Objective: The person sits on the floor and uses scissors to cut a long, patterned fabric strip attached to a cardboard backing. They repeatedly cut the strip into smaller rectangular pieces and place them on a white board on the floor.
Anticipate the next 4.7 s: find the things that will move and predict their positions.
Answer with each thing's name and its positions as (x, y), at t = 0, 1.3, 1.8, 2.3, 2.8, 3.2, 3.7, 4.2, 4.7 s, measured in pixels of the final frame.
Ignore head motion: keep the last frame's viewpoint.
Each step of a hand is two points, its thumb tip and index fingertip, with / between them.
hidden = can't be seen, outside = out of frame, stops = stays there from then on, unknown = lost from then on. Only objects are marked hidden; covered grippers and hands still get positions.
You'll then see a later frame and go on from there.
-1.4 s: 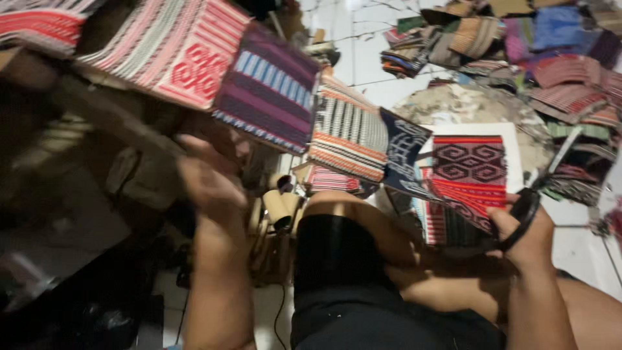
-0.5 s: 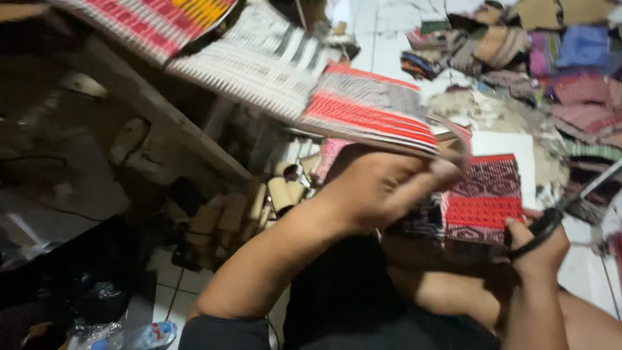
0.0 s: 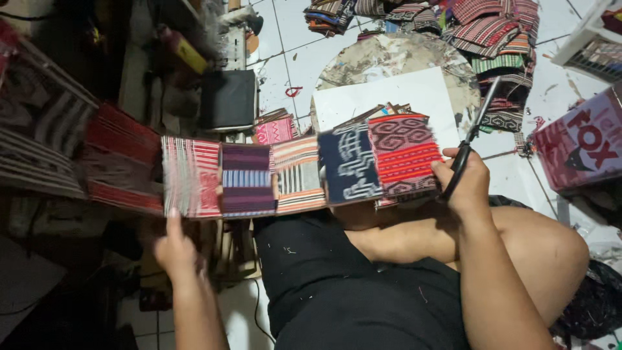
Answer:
black-handled scissors: (465, 151) (391, 242) (390, 233) (384, 194) (373, 160) (370, 163) (412, 155) (413, 228) (390, 239)
long patterned fabric strip on cardboard: (204, 178) (230, 187) (229, 188) (227, 187) (208, 184) (209, 183) (228, 177) stops
left hand: (175, 210)/(183, 219) (358, 195)/(362, 198) (355, 195)/(360, 198) (345, 197)/(348, 199) (350, 199)/(351, 201) (351, 200)/(353, 206) (337, 203)/(349, 212) (357, 201)/(356, 204) (363, 200)/(357, 196)
right hand: (434, 165)/(444, 153) (380, 255)/(379, 258) (381, 249)/(381, 252) (381, 197)/(375, 222) (362, 155)/(364, 185) (356, 171)/(366, 189) (391, 181)/(401, 166) (392, 232)/(407, 233) (385, 249)/(388, 267)

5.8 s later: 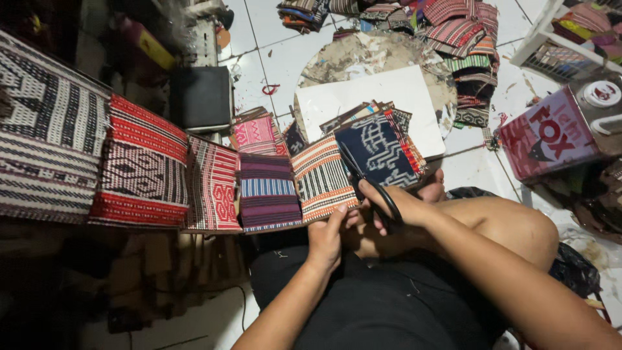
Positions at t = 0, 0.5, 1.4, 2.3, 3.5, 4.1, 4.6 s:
black-handled scissors: (362, 182) (354, 167) (357, 159) (412, 211) (363, 238) (361, 237) (371, 220)
long patterned fabric strip on cardboard: (207, 187) (205, 187) (198, 184) (218, 161) (211, 168) (207, 169) (184, 169)
left hand: (349, 202)/(348, 201) (350, 208)/(352, 210) (353, 210)/(353, 205) (350, 190)/(343, 208) (340, 191)/(338, 199) (341, 186)/(336, 199) (315, 190)/(317, 194)
right hand: (360, 181)/(365, 210) (343, 167)/(348, 188) (345, 180)/(349, 178) (391, 221)/(392, 216) (354, 255)/(357, 251) (349, 252)/(353, 252) (366, 237)/(368, 248)

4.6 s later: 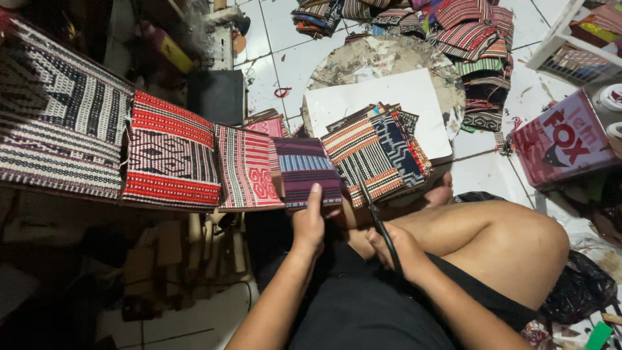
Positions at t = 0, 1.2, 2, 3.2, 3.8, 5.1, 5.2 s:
black-handled scissors: (375, 217) (340, 164) (366, 166) (439, 144) (435, 146) (434, 164) (420, 200)
long patterned fabric strip on cardboard: (194, 160) (179, 163) (193, 159) (163, 112) (208, 179) (213, 180) (214, 182)
left hand: (320, 184)/(322, 190) (315, 200)/(319, 208) (336, 192)/(342, 200) outside (174, 201)/(166, 203) (327, 180)/(324, 190) (342, 189)/(331, 189)
right hand: (369, 233)/(371, 245) (334, 166)/(333, 197) (344, 186)/(347, 181) (409, 160)/(416, 147) (409, 164)/(418, 151) (407, 183)/(424, 176) (392, 208)/(402, 202)

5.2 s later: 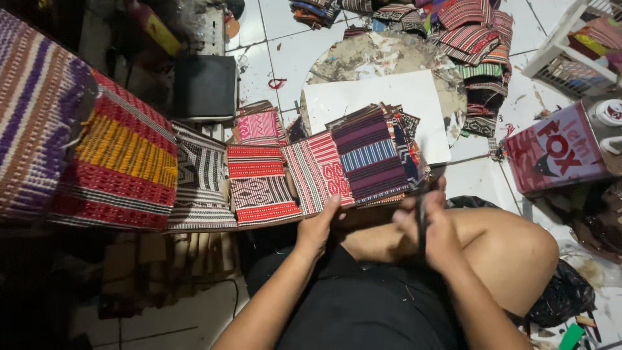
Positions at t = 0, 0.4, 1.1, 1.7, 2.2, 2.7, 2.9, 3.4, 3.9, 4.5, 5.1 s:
black-handled scissors: (421, 206) (378, 251) (374, 238) (373, 233) (362, 194) (349, 166) (353, 164) (370, 170) (422, 155) (434, 154) (382, 248)
long patterned fabric strip on cardboard: (206, 180) (205, 178) (201, 184) (199, 182) (197, 186) (183, 190) (186, 187) (188, 184) (215, 151) (212, 144) (220, 153)
left hand: (342, 192)/(329, 190) (336, 200)/(328, 188) (334, 199)/(341, 193) (334, 201)/(335, 195) (332, 208)/(331, 199) (330, 215)/(329, 198) (334, 215)/(334, 199) (339, 214)/(341, 196) (333, 196)/(334, 208) (367, 189)/(352, 210) (344, 194)/(337, 190)
right hand: (392, 213)/(402, 207) (373, 266)/(380, 279) (367, 252)/(367, 257) (365, 254)/(368, 260) (361, 196)/(359, 226) (343, 167)/(353, 202) (348, 169)/(357, 196) (346, 196)/(352, 183) (398, 178)/(410, 165) (410, 169)/(428, 171) (383, 264)/(376, 271)

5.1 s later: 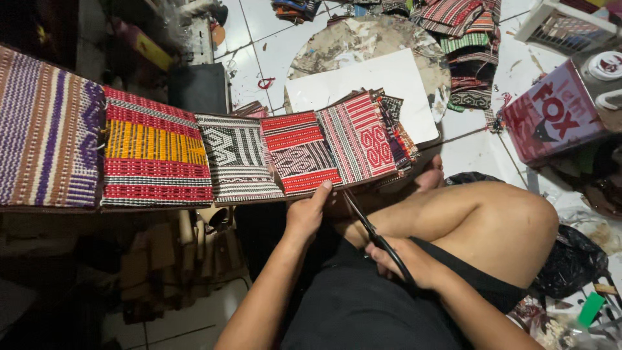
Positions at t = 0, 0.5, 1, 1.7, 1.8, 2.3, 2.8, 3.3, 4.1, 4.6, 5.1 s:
black-handled scissors: (372, 233) (361, 222) (371, 202) (332, 151) (332, 148) (339, 144) (343, 142) (380, 138) (413, 126) (421, 114) (424, 130)
long patterned fabric strip on cardboard: (204, 157) (198, 160) (185, 162) (167, 168) (166, 168) (166, 164) (165, 163) (174, 141) (141, 187) (180, 175) (187, 177)
left hand: (327, 184)/(324, 181) (331, 180)/(325, 179) (326, 186)/(324, 186) (331, 192)/(331, 193) (329, 192)/(330, 195) (336, 190)/(338, 194) (332, 188)/(336, 194) (283, 191)/(286, 205) outside (166, 204)/(179, 200) (271, 216)/(279, 224)
right hand: (373, 249)/(369, 256) (355, 237)/(355, 247) (361, 214)/(362, 220) (324, 149)/(332, 178) (325, 151)/(333, 178) (333, 145)/(340, 174) (334, 144)/(336, 173) (356, 166)/(365, 147) (383, 153)/(386, 140) (386, 145)/(396, 129) (400, 157)/(409, 144)

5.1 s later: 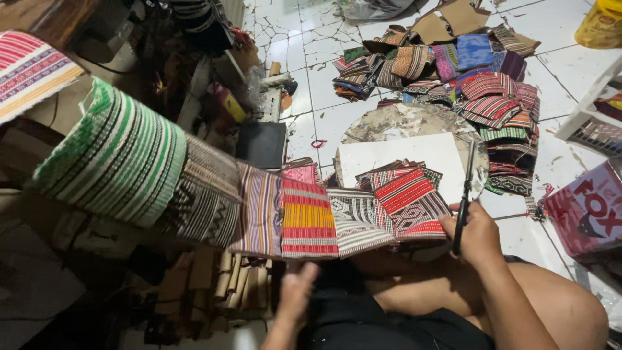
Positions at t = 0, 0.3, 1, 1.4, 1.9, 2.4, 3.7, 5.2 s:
black-handled scissors: (465, 201) (454, 216) (444, 280) (410, 304) (400, 297) (403, 297) (383, 205) (457, 191)
long patterned fabric strip on cardboard: (248, 206) (248, 204) (254, 211) (255, 209) (252, 208) (251, 211) (244, 207) (281, 175)
left hand: (314, 253)/(318, 264) (358, 247)/(360, 236) (366, 240)/(360, 241) (367, 247)/(362, 236) (370, 247)/(368, 242) (373, 244)/(370, 246) (371, 251)/(372, 244) (296, 210)/(296, 210)
right hand: (440, 222)/(450, 212) (434, 232)/(442, 222) (417, 278)/(424, 273) (408, 326)/(408, 329) (394, 307)/(389, 308) (393, 305)/(393, 311) (379, 204)/(383, 233) (434, 207)/(447, 194)

